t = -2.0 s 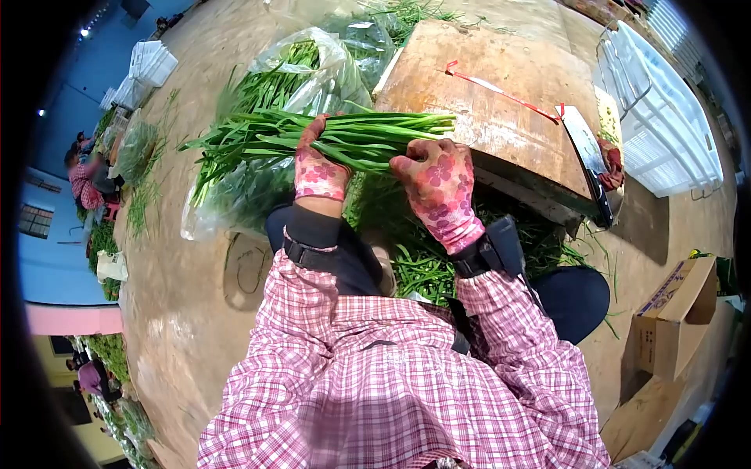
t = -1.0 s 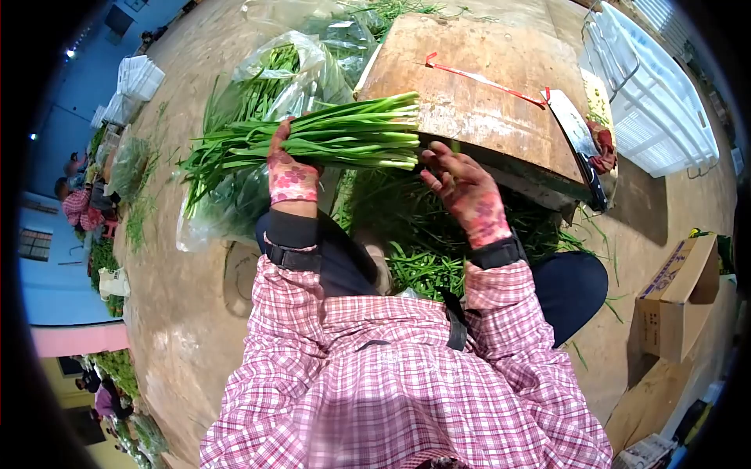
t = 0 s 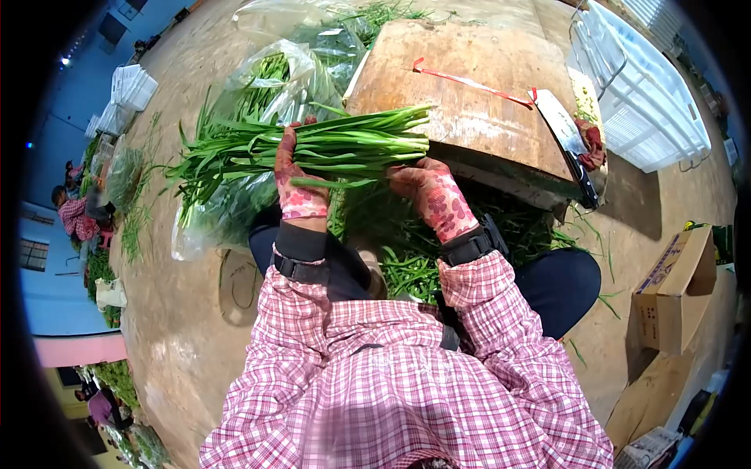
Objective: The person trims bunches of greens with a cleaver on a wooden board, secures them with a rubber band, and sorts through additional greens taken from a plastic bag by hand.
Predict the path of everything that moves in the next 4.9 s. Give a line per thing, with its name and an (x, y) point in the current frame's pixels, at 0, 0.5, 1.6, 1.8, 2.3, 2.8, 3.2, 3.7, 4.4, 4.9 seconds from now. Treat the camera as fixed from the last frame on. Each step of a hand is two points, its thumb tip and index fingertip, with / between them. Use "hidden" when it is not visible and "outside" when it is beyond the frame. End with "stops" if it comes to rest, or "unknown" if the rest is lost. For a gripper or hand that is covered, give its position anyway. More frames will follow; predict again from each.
large bunch of garlic chives: (307, 145) (302, 143) (307, 109) (370, 83) (374, 133) (374, 136) (368, 134) (344, 127) (333, 125) (307, 122)
left hand: (284, 130)/(295, 123) (265, 128)/(276, 121) (342, 140)/(346, 114) (311, 99)/(345, 85) (388, 150)/(429, 149) (402, 158)/(425, 150) (401, 161)/(423, 150) (379, 142)/(391, 137) (369, 140)/(382, 135) (357, 130)/(365, 129)
right hand: (394, 170)/(392, 164) (414, 159)/(404, 159) (385, 198)/(393, 158) (406, 179)/(398, 164) (421, 182)/(404, 195) (422, 168)/(429, 169) (421, 172)/(424, 164) (460, 201)/(457, 196) (416, 202)/(416, 195) (430, 193)/(433, 190)

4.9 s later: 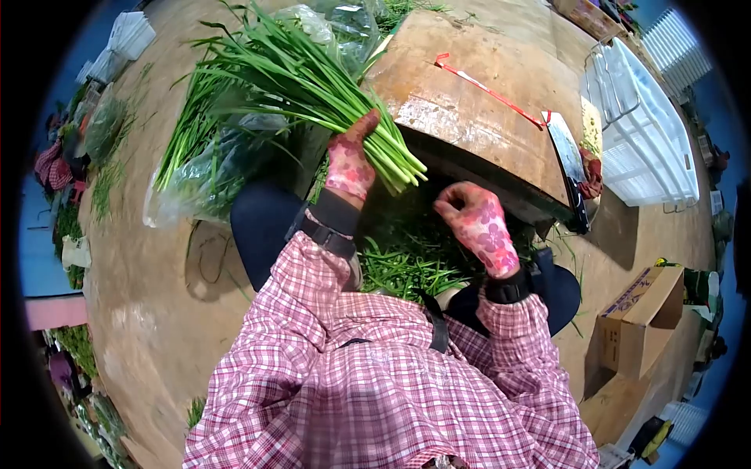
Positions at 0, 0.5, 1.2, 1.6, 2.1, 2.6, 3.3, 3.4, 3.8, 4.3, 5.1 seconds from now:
large bunch of garlic chives: (319, 96) (298, 94) (380, 79) (390, 121) (388, 121) (393, 127) (394, 127) (391, 124) (380, 119) (376, 111) (384, 123)
left hand: (372, 115)/(379, 115) (355, 104)/(353, 103) (394, 126)/(411, 119) (384, 151)/(419, 143) (383, 158)/(417, 144) (388, 143)/(434, 136) (398, 152)/(436, 141) (394, 147)/(433, 135) (396, 139)/(416, 133) (392, 142)/(410, 139) (389, 161)/(394, 163)
right hand: (440, 197)/(443, 194) (444, 186)/(449, 181) (393, 180)/(399, 159) (436, 157)/(444, 153) (437, 150)/(438, 142) (454, 164)/(458, 152) (440, 184)/(432, 197) (441, 186)/(431, 197) (478, 184)/(476, 175) (475, 228)/(473, 220) (416, 118)/(420, 118)

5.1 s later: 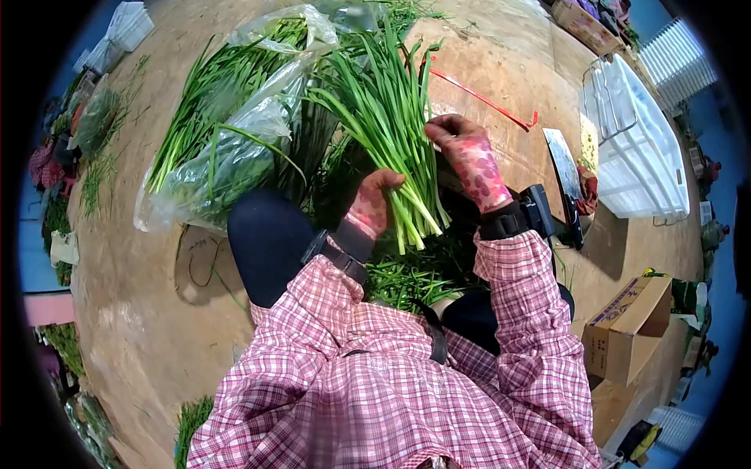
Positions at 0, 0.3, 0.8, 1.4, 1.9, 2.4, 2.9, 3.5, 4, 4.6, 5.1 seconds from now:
large bunch of garlic chives: (393, 136) (394, 138) (395, 136) (386, 132) (390, 137) (393, 136) (394, 131) (447, 113) (463, 146) (466, 152) (472, 149)
left hand: (397, 176)/(401, 178) (394, 176)/(403, 176) (393, 176)/(421, 167) (405, 174)/(423, 154) (407, 173)/(426, 159) (416, 163)/(428, 170) (405, 154)/(424, 159) (462, 167)/(424, 133) (454, 188)/(475, 200) (460, 192)/(479, 195) (463, 193)/(480, 199)
right hand: (427, 134)/(430, 134) (443, 139)/(446, 143) (441, 175)/(443, 168) (482, 236)/(484, 217) (444, 198)/(448, 187) (464, 192)/(456, 192) (464, 251)/(468, 252) (434, 216)/(432, 197) (461, 217)/(449, 218) (484, 225)/(497, 212) (492, 220)/(498, 202)

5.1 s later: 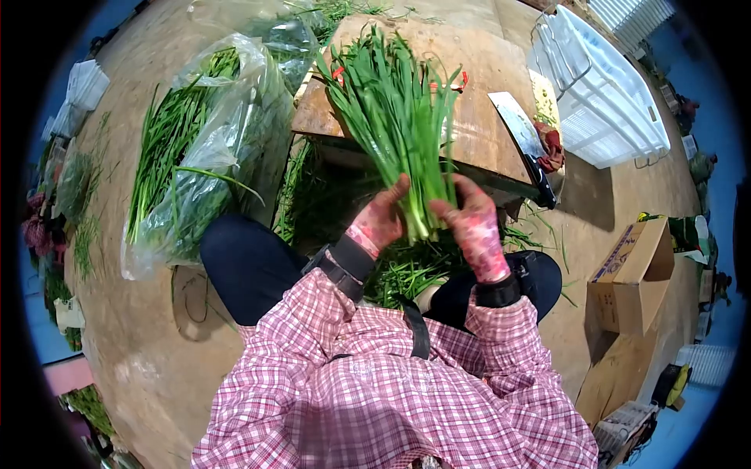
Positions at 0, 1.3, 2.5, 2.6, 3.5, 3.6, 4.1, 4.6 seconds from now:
left hand: (402, 178)/(425, 180) (402, 181)/(426, 177) (408, 188)/(425, 183) (409, 187)/(426, 182) (418, 197)/(422, 197) (416, 199)/(418, 199) (407, 210)/(409, 201) (414, 222)/(411, 213)
right hand: (437, 198)/(442, 178) (439, 182)/(443, 179) (430, 157)/(428, 156) (448, 165)/(439, 158) (432, 112)/(437, 115) (447, 100)/(447, 104) (415, 95)/(419, 101) (428, 73)/(429, 78)

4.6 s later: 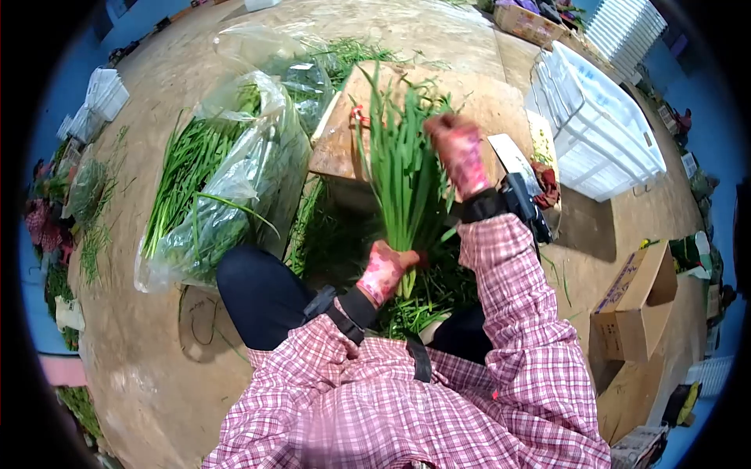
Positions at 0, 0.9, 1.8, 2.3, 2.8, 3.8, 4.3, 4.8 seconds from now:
large bunch of garlic chives: (406, 178) (407, 198) (504, 86) (475, 114) (470, 157) (583, 28) (415, 114) (415, 120)
red tie band: (359, 117) (359, 117) (359, 117) (359, 117) (359, 117) (442, 142) (454, 142) (466, 157)
left hand: (418, 258)/(416, 250) (417, 270)/(418, 264) (482, 179)/(481, 150) (480, 187)/(480, 174) (466, 204)/(450, 201) (443, 168)/(435, 146) (389, 156)/(385, 142) (398, 145)/(391, 140)
right hand: (431, 122)/(432, 126) (507, 156)/(501, 159) (492, 144)/(498, 119) (526, 150)/(522, 143) (478, 226)/(473, 229) (579, 24)/(557, 16) (423, 181)/(421, 166) (438, 158)/(438, 168)

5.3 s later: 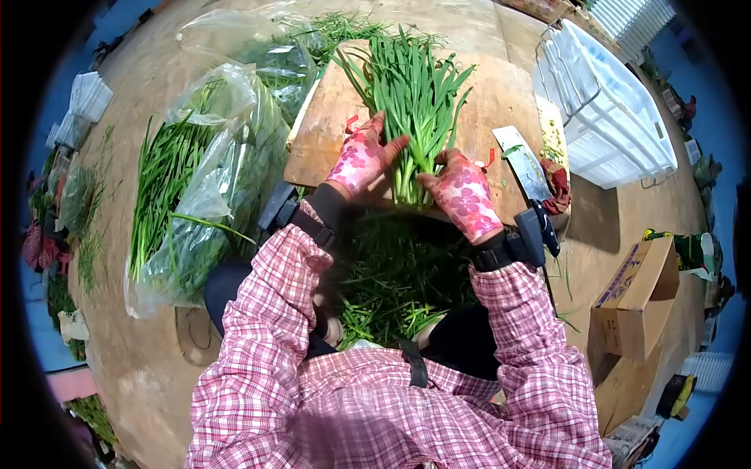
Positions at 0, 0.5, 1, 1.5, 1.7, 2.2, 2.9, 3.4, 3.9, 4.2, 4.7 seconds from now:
large bunch of garlic chives: (413, 115) (413, 119) (412, 113) (415, 109) (336, 73) stops
clear plastic bag of greens: (209, 192) (209, 192) (209, 192) (209, 192) (209, 192) (209, 192) (209, 192) (200, 212) (188, 223) (172, 225) (170, 233)
left hand: (404, 141)/(379, 116) (409, 154)/(387, 121) (421, 153)/(388, 125) (440, 162)/(389, 116) (430, 141)/(382, 105) (418, 136)/(384, 111) (125, 251)/(107, 251) (119, 296)/(121, 294) (98, 305)/(95, 297) (81, 306)/(79, 298) (81, 312)/(77, 300)
right hand: (421, 174)/(445, 162) (435, 163)/(450, 155) (424, 176)/(431, 174) (422, 217)/(423, 209) (454, 214)/(452, 204) (436, 176)/(443, 177) (247, 162)/(245, 152) (142, 268)/(116, 259) (142, 268)/(126, 261) (142, 268)/(124, 263) (139, 253)/(128, 249)

